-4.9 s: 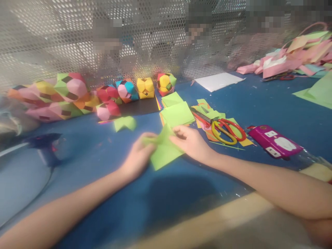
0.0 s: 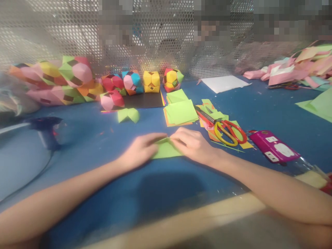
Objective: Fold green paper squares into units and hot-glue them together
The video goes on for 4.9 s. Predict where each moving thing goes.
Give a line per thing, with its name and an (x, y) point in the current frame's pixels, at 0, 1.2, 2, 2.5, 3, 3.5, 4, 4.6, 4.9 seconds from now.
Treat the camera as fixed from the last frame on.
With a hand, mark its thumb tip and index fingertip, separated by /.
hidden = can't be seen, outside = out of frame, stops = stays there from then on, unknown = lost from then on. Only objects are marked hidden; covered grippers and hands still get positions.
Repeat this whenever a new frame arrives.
green paper square folded into a unit: (166, 148) (162, 148) (165, 156) (166, 146) (167, 154) (167, 144) (166, 148) stops
left hand: (157, 145)/(167, 137) (162, 139)/(161, 142) (163, 146)/(166, 148) (162, 141)/(166, 139) (164, 144)/(165, 140) (158, 142)/(156, 144) stops
right hand: (173, 140)/(171, 143) (171, 137)/(167, 137) (169, 142)/(168, 147) (172, 137)/(171, 142) (170, 141)/(168, 145) (169, 137)/(173, 139) (172, 140)/(168, 145) (168, 138)/(170, 139) (174, 141)/(169, 146)

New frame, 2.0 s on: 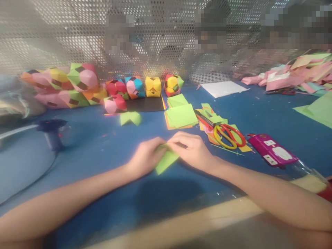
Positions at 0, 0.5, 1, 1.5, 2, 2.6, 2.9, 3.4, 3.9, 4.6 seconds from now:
green paper square folded into a unit: (166, 158) (166, 148) (168, 156) (168, 147) (167, 151) (168, 151) (167, 153) stops
left hand: (164, 148)/(167, 150) (163, 143)/(167, 142) (165, 146)/(166, 143) (159, 145)/(157, 146) (160, 146)/(156, 147) (160, 147)/(157, 148) (160, 146)/(156, 147) (160, 146)/(157, 147) (162, 147)/(162, 146) (163, 148)/(165, 149)
right hand: (170, 144)/(169, 149) (173, 139)/(172, 145) (170, 143)/(169, 148) (170, 140)/(174, 142) (172, 143)/(169, 147) (169, 141)/(171, 141) (174, 144)/(170, 148) (168, 143)/(166, 143) (170, 143)/(169, 147) (170, 144)/(169, 149)

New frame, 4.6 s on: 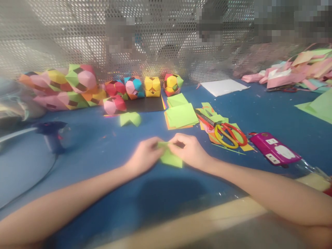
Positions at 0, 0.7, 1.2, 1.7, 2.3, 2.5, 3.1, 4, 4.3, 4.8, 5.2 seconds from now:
green paper square folded into a unit: (169, 154) (170, 161) (173, 167) (169, 152) (169, 151) (169, 154) (166, 147) (165, 149) (165, 151) (168, 154) (164, 149)
left hand: (164, 149)/(166, 149) (167, 148)/(166, 154) (168, 153)/(166, 160) (163, 143)/(162, 147) (160, 147)/(161, 147) (161, 148)/(162, 148) (162, 147)/(158, 148) (162, 147)/(160, 147) (163, 148)/(162, 148) (164, 151)/(163, 153) (163, 147)/(161, 148)
right hand: (171, 145)/(170, 149) (169, 145)/(168, 149) (166, 147)/(167, 152) (170, 142)/(174, 148) (170, 142)/(170, 148) (170, 146)/(168, 147) (173, 142)/(178, 146) (170, 144)/(168, 144) (171, 144)/(168, 144) (169, 142)/(168, 149) (167, 144)/(167, 145)

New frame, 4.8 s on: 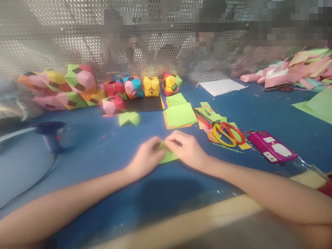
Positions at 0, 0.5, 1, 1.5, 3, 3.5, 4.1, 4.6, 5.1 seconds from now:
green paper square folded into a unit: (167, 153) (163, 148) (163, 148) (161, 146) (165, 150) (165, 151) (167, 149) (162, 142) (162, 143)
left hand: (163, 150)/(162, 152) (162, 146)/(160, 147) (159, 146)/(158, 144) (157, 146)/(158, 143) (164, 144)/(162, 146) (162, 145)/(163, 147) (163, 142)/(168, 143) (157, 138)/(161, 139) (156, 142)/(154, 141)

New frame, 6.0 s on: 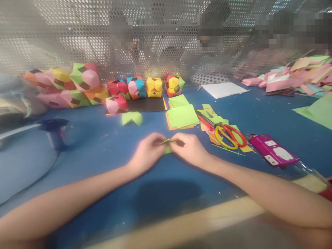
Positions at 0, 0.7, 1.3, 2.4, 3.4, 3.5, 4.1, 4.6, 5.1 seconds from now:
green paper square folded into a unit: (167, 146) (165, 147) (166, 149) (166, 152) (143, 128) stops
green paper square: (183, 116) (183, 116) (183, 116) (183, 116) (183, 116) (183, 115) (168, 144) (172, 151) (171, 153)
left hand: (163, 146)/(165, 143) (164, 139)/(165, 144) (166, 143)/(166, 144) (161, 148)/(164, 146) (143, 124)/(143, 123) (149, 126)/(148, 126) (157, 138)/(158, 129) (154, 142)/(160, 136) (155, 145)/(159, 147)
right hand: (171, 144)/(171, 147) (168, 144)/(168, 145) (171, 141)/(169, 145) (169, 144)/(168, 149) (188, 121)/(186, 128) (185, 123)/(182, 129) (173, 135)/(171, 127) (176, 140)/(173, 143) (179, 154)/(183, 159)

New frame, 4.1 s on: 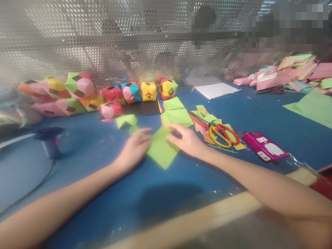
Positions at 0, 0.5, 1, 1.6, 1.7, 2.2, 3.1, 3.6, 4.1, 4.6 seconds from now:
green paper square: (163, 147) (166, 153) (166, 155) (167, 156) stops
left hand: (152, 141)/(153, 132) (150, 146)/(156, 139) (151, 148)/(154, 150) (152, 150)/(153, 152) (152, 151)/(153, 152) (152, 150)/(153, 152) (153, 148)/(153, 149) (150, 147)/(152, 150) (154, 148)/(154, 151) (156, 151)/(155, 156)
right hand: (168, 137)/(166, 130) (170, 142)/(168, 145) (174, 156)/(179, 161) (176, 157)/(180, 164) (177, 158)/(181, 164) (178, 161)/(181, 167) (177, 163)/(183, 168) (178, 163)/(184, 167) (178, 164)/(184, 169) (176, 162)/(181, 165)

